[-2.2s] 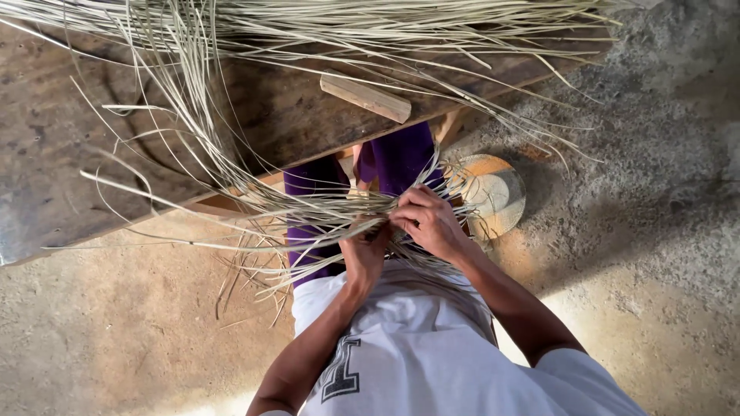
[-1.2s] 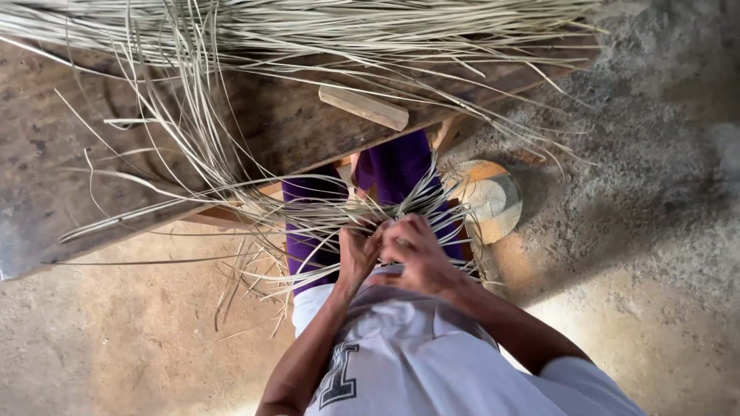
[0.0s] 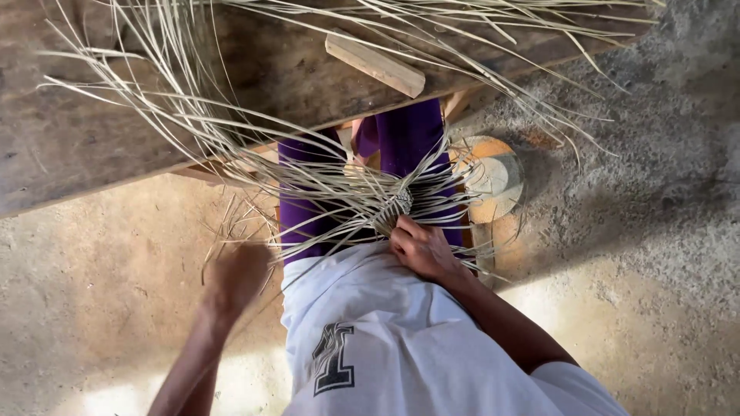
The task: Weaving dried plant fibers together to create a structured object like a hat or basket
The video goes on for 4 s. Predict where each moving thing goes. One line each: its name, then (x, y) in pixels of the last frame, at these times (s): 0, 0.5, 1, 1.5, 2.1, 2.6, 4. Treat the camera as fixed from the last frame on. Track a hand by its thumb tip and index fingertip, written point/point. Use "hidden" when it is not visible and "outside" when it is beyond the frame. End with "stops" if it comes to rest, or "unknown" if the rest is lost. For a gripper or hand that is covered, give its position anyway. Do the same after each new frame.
partly woven straw piece with long loose fibers: (391, 208) (387, 211) (387, 208) (382, 210) (380, 207) (387, 209) (361, 198)
left hand: (266, 236)/(248, 235) (377, 225)/(362, 221) (369, 216)/(368, 220) (377, 220)/(374, 222) (374, 224)/(368, 232) (377, 220)/(378, 218) (372, 219)/(374, 215)
right hand: (393, 235)/(406, 250) (392, 238)/(404, 247) (396, 240)/(408, 242) (393, 224)/(398, 224) (368, 229)/(370, 226) (395, 240)/(396, 250) (366, 211)/(364, 204)

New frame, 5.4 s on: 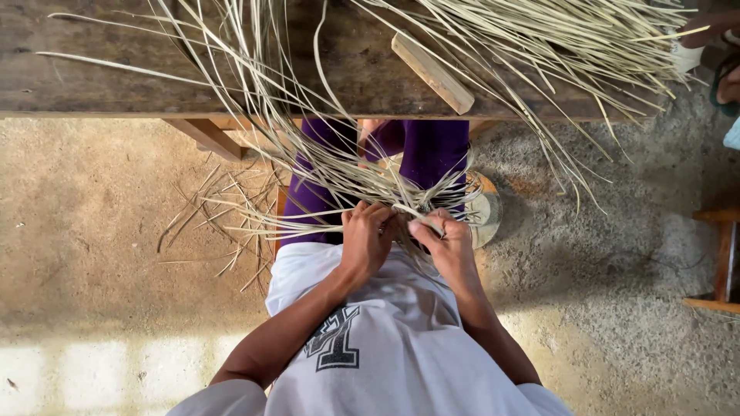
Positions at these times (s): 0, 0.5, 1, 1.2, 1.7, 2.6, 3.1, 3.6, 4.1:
partly woven straw piece with long loose fibers: (398, 206) (399, 201) (403, 211) (404, 210) (410, 212) (410, 211) (419, 210) (415, 210) (416, 219)
left hand: (405, 220)/(398, 225) (404, 219)/(395, 226) (404, 227)/(391, 236) (401, 225)/(392, 231) (408, 220)/(397, 233) (395, 224)/(401, 219) (388, 228)/(386, 217) (408, 229)/(405, 225) (404, 223)/(402, 221)
right hand: (411, 227)/(413, 229) (409, 214)/(411, 211) (412, 245)/(420, 242) (427, 238)/(428, 240) (423, 232)/(429, 236) (414, 240)/(416, 235) (428, 230)/(426, 228) (409, 228)/(428, 232) (421, 243)/(426, 244)

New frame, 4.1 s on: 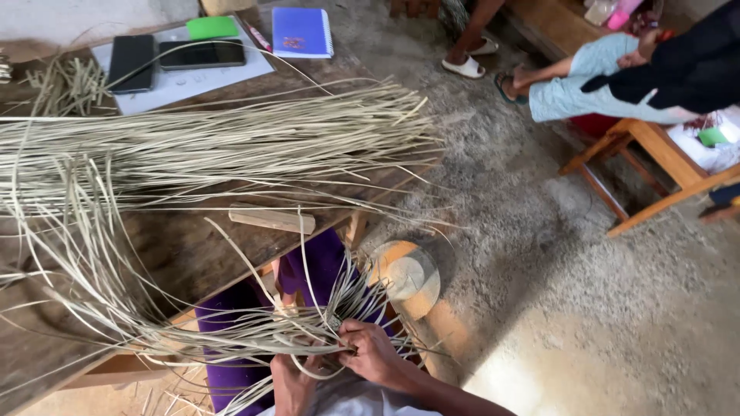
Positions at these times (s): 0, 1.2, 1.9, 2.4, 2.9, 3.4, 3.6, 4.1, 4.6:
partly woven straw piece with long loose fibers: (326, 333) (319, 331) (322, 330) (318, 342) (318, 324) (320, 332) (319, 330) (309, 324) (305, 324)
right hand: (340, 352)/(343, 351) (328, 350)/(329, 352) (337, 355)/(333, 358) (326, 375)/(331, 368) (331, 336)/(331, 333) (341, 344)/(361, 349) (330, 342)/(338, 352) (320, 333)/(320, 337) (313, 339)/(326, 332)

